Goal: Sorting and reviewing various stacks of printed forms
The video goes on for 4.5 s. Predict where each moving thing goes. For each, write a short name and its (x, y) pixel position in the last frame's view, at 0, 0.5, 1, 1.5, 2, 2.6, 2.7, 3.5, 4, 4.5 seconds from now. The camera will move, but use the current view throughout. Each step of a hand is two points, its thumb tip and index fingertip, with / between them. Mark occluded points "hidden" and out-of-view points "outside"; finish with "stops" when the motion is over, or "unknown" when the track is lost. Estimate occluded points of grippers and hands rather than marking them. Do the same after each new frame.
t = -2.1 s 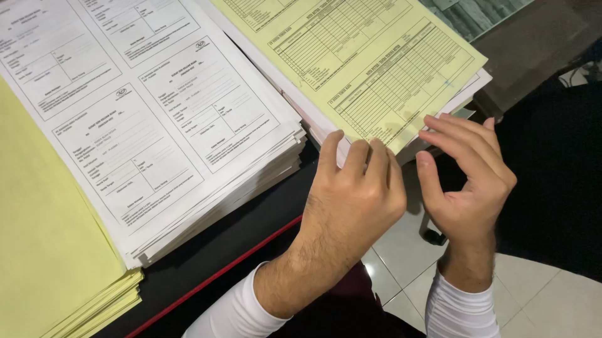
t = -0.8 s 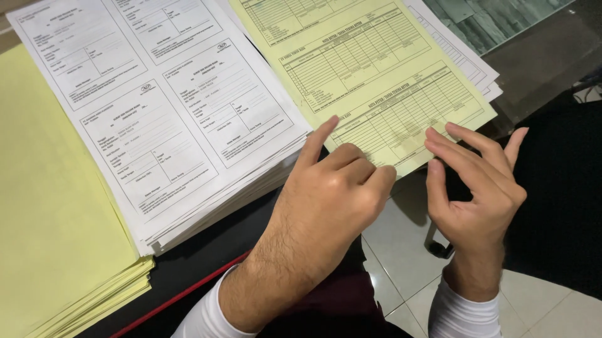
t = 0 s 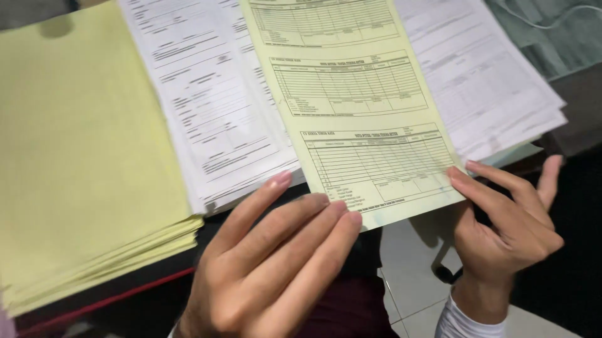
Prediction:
yellow form with three tables: (346, 84) (173, 126) (149, 135) (141, 113) (140, 112) (141, 108) (141, 109) (153, 104) (164, 104) (136, 115)
left hand: (342, 240)/(352, 222) (137, 282)/(154, 256) (172, 255)/(160, 240) (138, 226)/(143, 214) (133, 234)/(150, 208) (183, 226)/(152, 202) (189, 233)/(155, 206) (195, 233)/(156, 210) (189, 228)/(152, 206) (185, 231)/(154, 204)
right hand: (464, 167)/(450, 177) (273, 195)/(261, 201) (218, 206)/(207, 210) (206, 182)/(191, 192) (206, 191)/(195, 193) (196, 209)/(184, 198) (183, 224)/(161, 202) (98, 165)/(63, 125) (68, 119)/(57, 49) (208, 232)/(161, 201)

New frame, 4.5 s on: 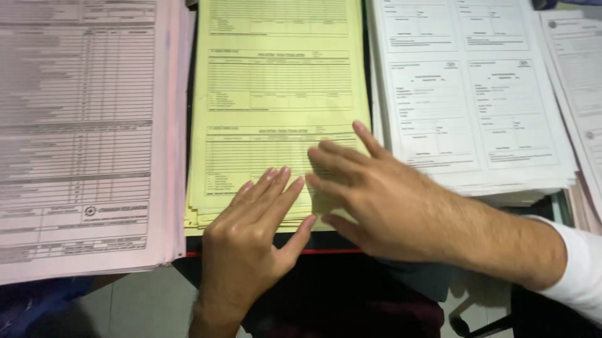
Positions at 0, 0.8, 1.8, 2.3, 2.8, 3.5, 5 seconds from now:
yellow form with three tables: (277, 84) (265, 84) stops
white form with two tables: (581, 103) (581, 103) outside outside outside (555, 122) (474, 65)
left hand: (313, 216)/(301, 180) outside outside outside outside outside (459, 205)/(451, 172)
right hand: (331, 225)/(301, 178) outside outside outside outside outside (507, 179)/(499, 161)

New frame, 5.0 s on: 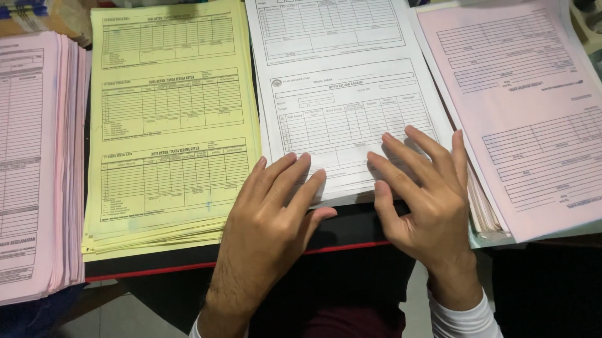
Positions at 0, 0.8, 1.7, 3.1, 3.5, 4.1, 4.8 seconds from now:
white form with two tables: (340, 70) (346, 67) (353, 89) stops
pink form with two tables: (522, 108) (522, 108) (514, 101) (318, 212) (287, 180) (270, 153) (137, 182)
left hand: (335, 207)/(320, 177) (349, 181)/(359, 132) (351, 180)/(367, 136) (185, 284)/(192, 217) (211, 325)/(160, 284) (223, 300)/(238, 289) (94, 301)/(114, 276)
right hand: (380, 177)/(369, 160) (364, 196)/(367, 164) (533, 206)/(544, 182) (350, 207)/(392, 130) (311, 161)/(315, 176) (302, 149)/(292, 132) (220, 310)/(188, 265)

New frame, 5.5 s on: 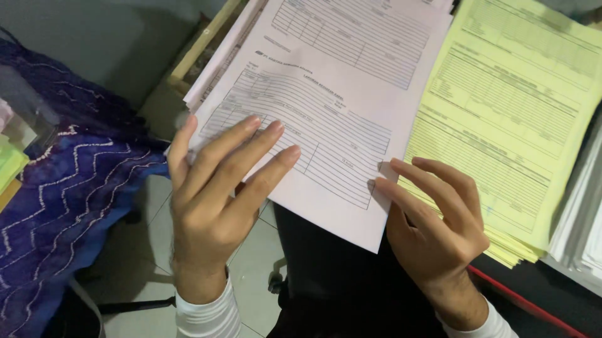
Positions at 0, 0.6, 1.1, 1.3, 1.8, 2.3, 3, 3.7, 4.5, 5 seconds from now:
pink form with two tables: (325, 80) (329, 43) (325, 43) (326, 43) (326, 43) (307, 42) (280, 38) stops
left hand: (276, 154)/(297, 153) (235, 110)/(283, 95) (280, 140)/(286, 106) (282, 144)/(286, 108) (301, 138)/(310, 106) (323, 149)/(323, 100) outside outside outside outside
right hand: (389, 175)/(381, 182) (374, 132)/(367, 123) (320, 176)/(335, 137) (323, 171)/(331, 141) (319, 173)/(328, 145) (351, 211)/(355, 177) outside outside outside outside

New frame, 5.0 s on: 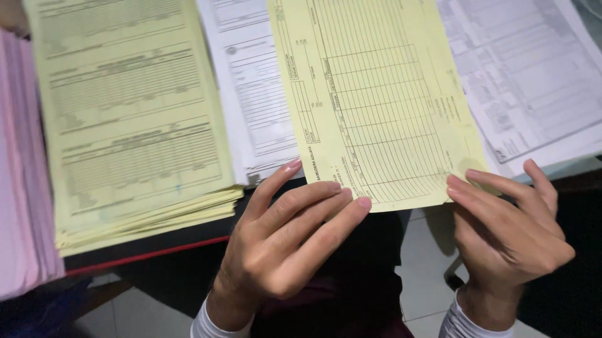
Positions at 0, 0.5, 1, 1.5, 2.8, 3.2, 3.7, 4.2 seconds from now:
yellow form with one long table: (372, 80) (166, 116) (106, 123) (114, 111) (138, 97) (148, 96) (155, 94) (164, 98)
left hand: (348, 214)/(361, 203) (199, 242)/(209, 242) (121, 233)/(125, 231) (127, 223)/(131, 209) (162, 173)/(123, 126) (188, 178)/(138, 125) (189, 176)/(155, 128) (198, 177)/(153, 125)
right hand: (460, 178)/(450, 195) (264, 207)/(259, 217) (195, 215)/(185, 223) (207, 186)/(187, 194) (180, 183)/(155, 158) (157, 202)/(121, 150) (124, 142)/(113, 87) (148, 132)/(122, 70)

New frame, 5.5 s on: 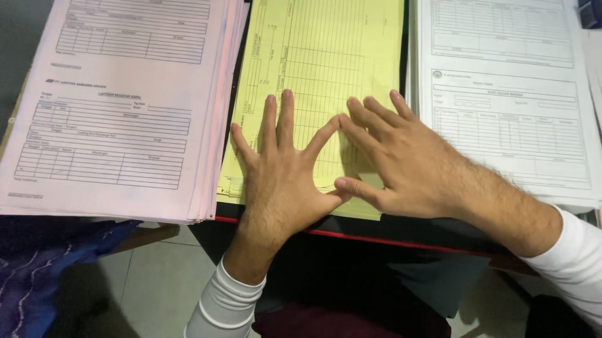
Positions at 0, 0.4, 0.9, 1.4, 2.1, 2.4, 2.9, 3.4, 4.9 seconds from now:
white form with black-bordered table: hidden outside outside outside outside outside outside outside (492, 82)
left hand: (359, 182)/(338, 113) (367, 188)/(337, 112) (561, 198)/(560, 164) outside outside outside outside outside (512, 196)/(549, 188)
right hand: (335, 190)/(338, 113) (452, 244)/(463, 236) outside outside outside outside outside outside (597, 195)/(581, 176)

